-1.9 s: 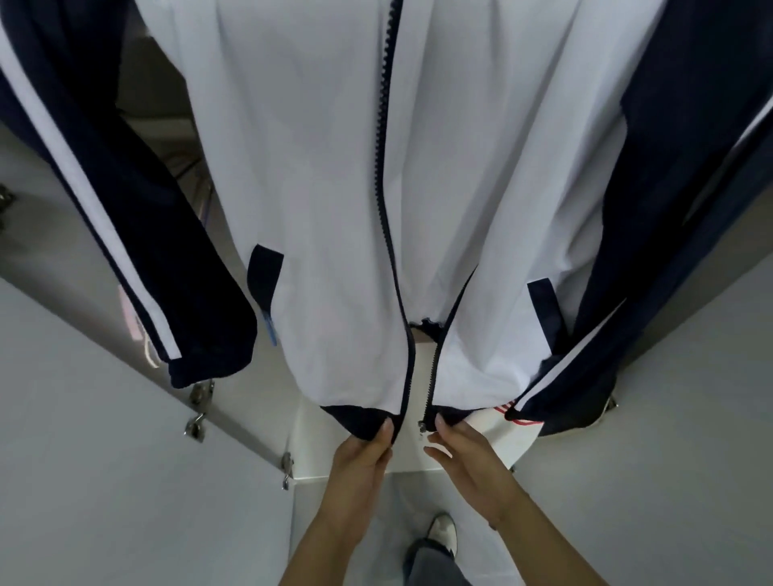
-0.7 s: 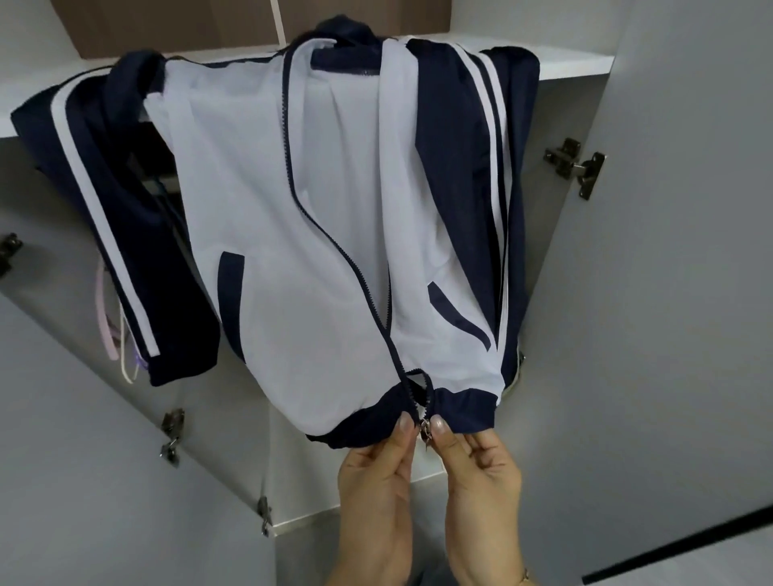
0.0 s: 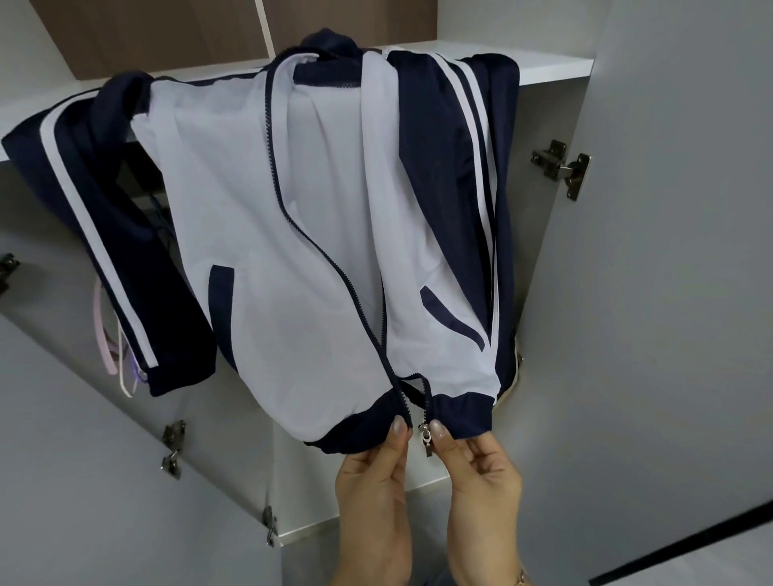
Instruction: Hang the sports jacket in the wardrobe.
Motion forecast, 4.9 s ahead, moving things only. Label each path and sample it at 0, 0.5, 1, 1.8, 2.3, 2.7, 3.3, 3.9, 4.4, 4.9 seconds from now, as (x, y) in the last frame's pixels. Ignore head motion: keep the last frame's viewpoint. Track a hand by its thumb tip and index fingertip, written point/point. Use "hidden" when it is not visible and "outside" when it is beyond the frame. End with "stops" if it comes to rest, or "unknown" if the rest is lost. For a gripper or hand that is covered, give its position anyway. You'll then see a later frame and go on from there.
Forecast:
navy and white sports jacket: (332, 251) (332, 255) (336, 259) (321, 267) (321, 267) (327, 269) (324, 213) (327, 169) (332, 155) (346, 151)
left hand: (402, 430)/(395, 409) (404, 442)/(397, 418) (418, 464)/(412, 444) (350, 477)/(349, 487) (363, 329)/(338, 359) (340, 332)/(305, 349) (341, 250)/(326, 262) (316, 163)/(267, 184) (344, 57)/(336, 78) (356, 65)/(348, 77)
right hand: (428, 429)/(435, 418) (420, 438)/(427, 425) (425, 432)/(432, 458) (397, 313)/(391, 329) (368, 277)/(359, 297) (365, 148)/(353, 162) (374, 42)/(358, 59) (357, 21)/(348, 22) outside/(361, 1) (375, 4)/outside

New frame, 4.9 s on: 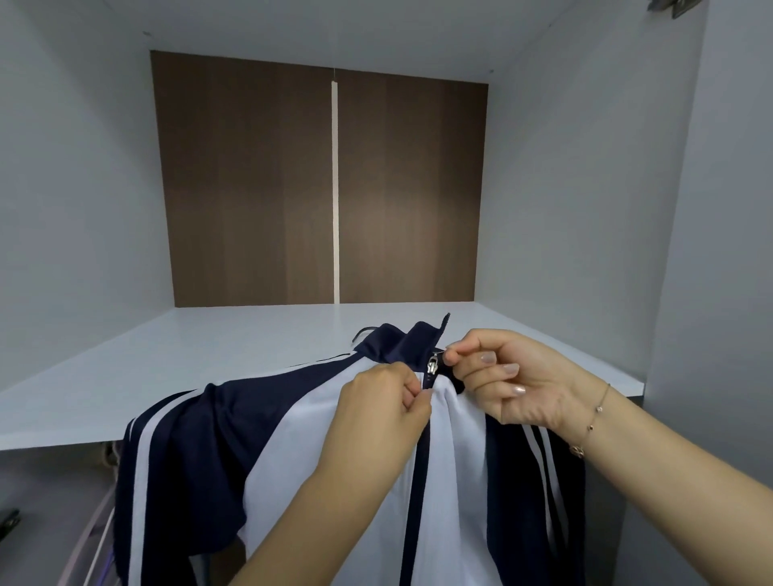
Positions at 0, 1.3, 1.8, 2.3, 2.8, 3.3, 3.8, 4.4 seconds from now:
navy and white sports jacket: (411, 477) (421, 470) (408, 465) (395, 449) (379, 440) outside outside outside
purple hanger: (364, 333) (364, 333) (364, 333) (364, 333) (386, 288) (457, 451) outside outside
left hand: (427, 384)/(419, 396) (448, 397)/(422, 395) (428, 393)/(409, 396) (394, 355)/(390, 370) (326, 345)/(328, 340) (298, 460)/(309, 472) outside outside
right hand: (452, 352)/(458, 356) (437, 378)/(437, 383) (444, 353)/(442, 358) (426, 324)/(433, 326) (379, 302)/(381, 326) (419, 365)/(449, 424) outside outside

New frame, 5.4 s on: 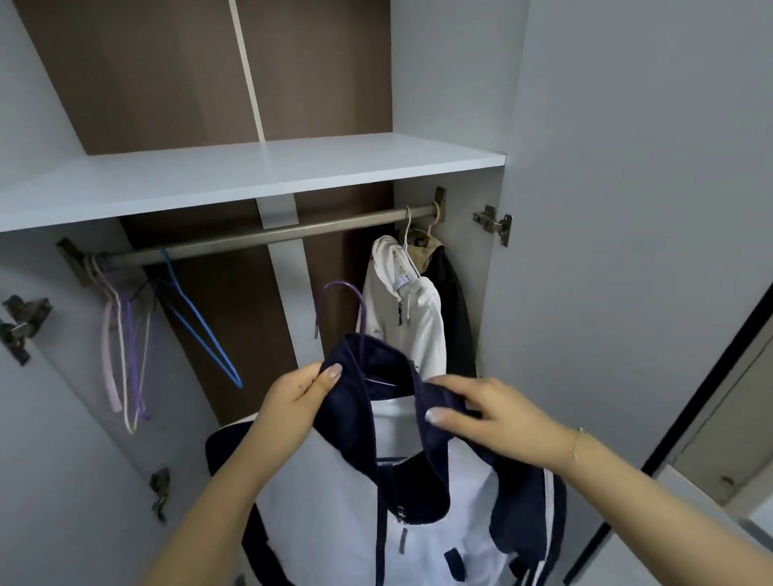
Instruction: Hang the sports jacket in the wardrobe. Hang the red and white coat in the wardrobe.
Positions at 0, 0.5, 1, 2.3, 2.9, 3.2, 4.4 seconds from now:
navy and white sports jacket: (393, 489) (387, 479) (391, 362) (383, 320) (383, 320) hidden hidden
purple hanger: (362, 344) (384, 352) (393, 240) (378, 224) hidden hidden hidden
left hand: (337, 366)/(336, 399) (326, 367)/(304, 397) (338, 330)/(346, 317) (401, 378)/(413, 362) outside unknown
right hand: (427, 408)/(424, 395) (435, 399)/(432, 406) (413, 310)/(409, 324) (458, 386)/(443, 378) outside unknown

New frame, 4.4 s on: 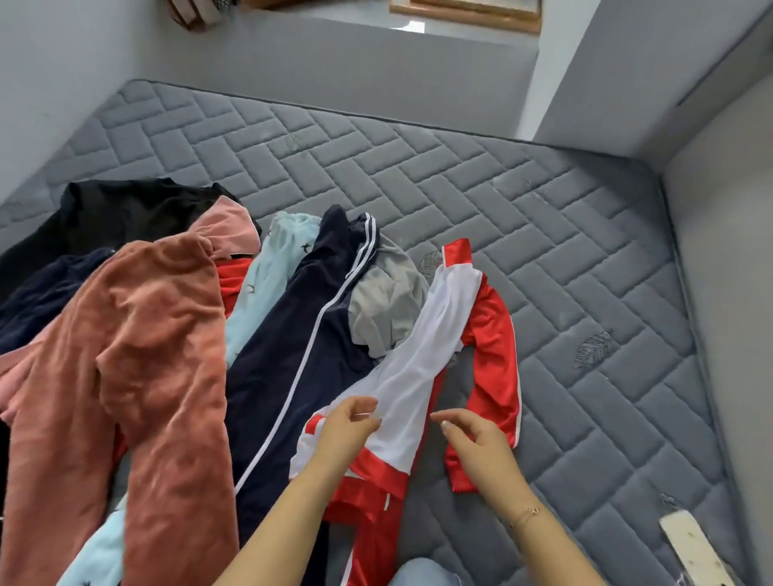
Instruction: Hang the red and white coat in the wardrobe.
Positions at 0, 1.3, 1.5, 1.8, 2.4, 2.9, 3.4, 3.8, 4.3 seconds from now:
red and white coat: (417, 375) (387, 447) (356, 450) (357, 515) outside outside outside outside hidden
left hand: (377, 420)/(379, 403) (391, 509)/(393, 496) (279, 554)/(289, 515) outside unknown
right hand: (444, 426)/(428, 420) (414, 415)/(394, 418) (348, 542)/(324, 529) outside outside outside unknown

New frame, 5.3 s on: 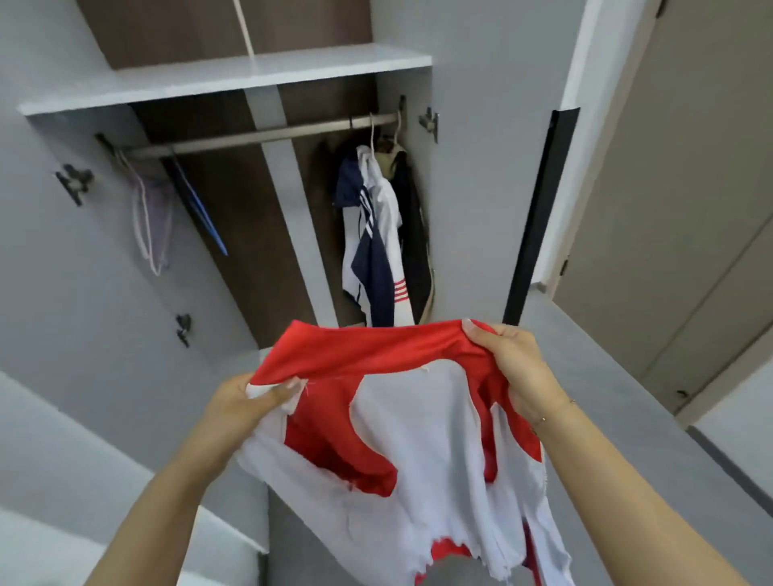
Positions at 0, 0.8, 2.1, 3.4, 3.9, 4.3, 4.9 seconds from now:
red and white coat: (405, 441) (206, 319) (183, 263) (243, 377) (237, 348) (210, 297) (239, 332)
blue hanger: (199, 205) (199, 205) (213, 187) (285, 331) (246, 289) (230, 200) (195, 277)
left hand: (300, 377)/(299, 385) (126, 259)/(153, 274) (154, 231)/(156, 235) (247, 312)/(248, 316) (203, 279)/(212, 272) (151, 204)/(167, 208) (138, 284)/(148, 273)
right hand: (462, 324)/(454, 341) (260, 270)/(272, 284) (209, 172)/(228, 195) (274, 318)/(295, 334) (337, 248)/(322, 268) (256, 351)/(273, 318) (293, 226)/(307, 237)

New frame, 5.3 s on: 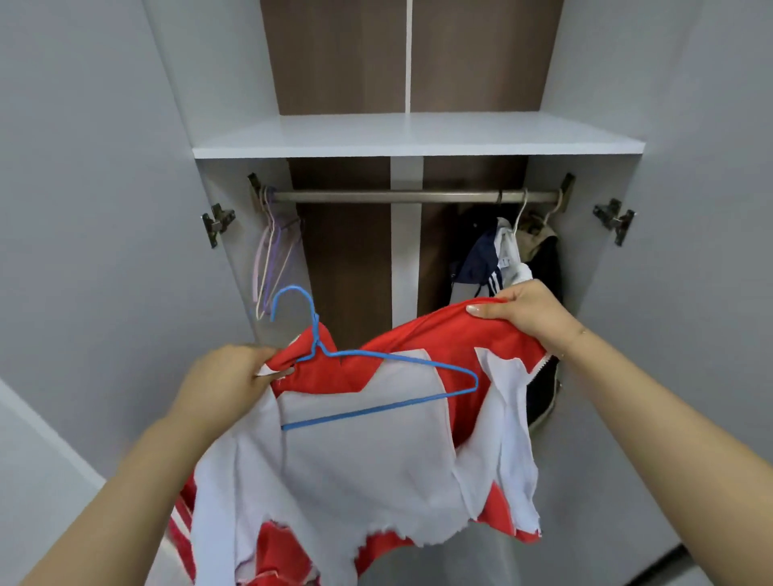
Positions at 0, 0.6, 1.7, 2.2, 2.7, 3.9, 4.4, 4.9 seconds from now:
red and white coat: (368, 447) (365, 410) (357, 287) (428, 130) (434, 150) (427, 211) (418, 227) (431, 219)
blue hanger: (344, 381) (354, 325) (361, 181) (429, 19) (435, 89) (449, 116) (449, 116) (457, 122)
left hand: (292, 363)/(289, 362) (313, 312)/(309, 311) (307, 159)/(316, 181) (382, 4)/(380, 28) (406, 89)/(395, 97) (427, 169)/(437, 159) (413, 267)/(405, 248) (413, 132)/(418, 132)
right hand: (466, 311)/(493, 325) (448, 330)/(451, 320) (472, 123)/(478, 177) (491, 2)/(505, 28) (468, 84)/(485, 93) (474, 128)/(480, 134) (464, 194)/(482, 152) (468, 127)/(474, 148)

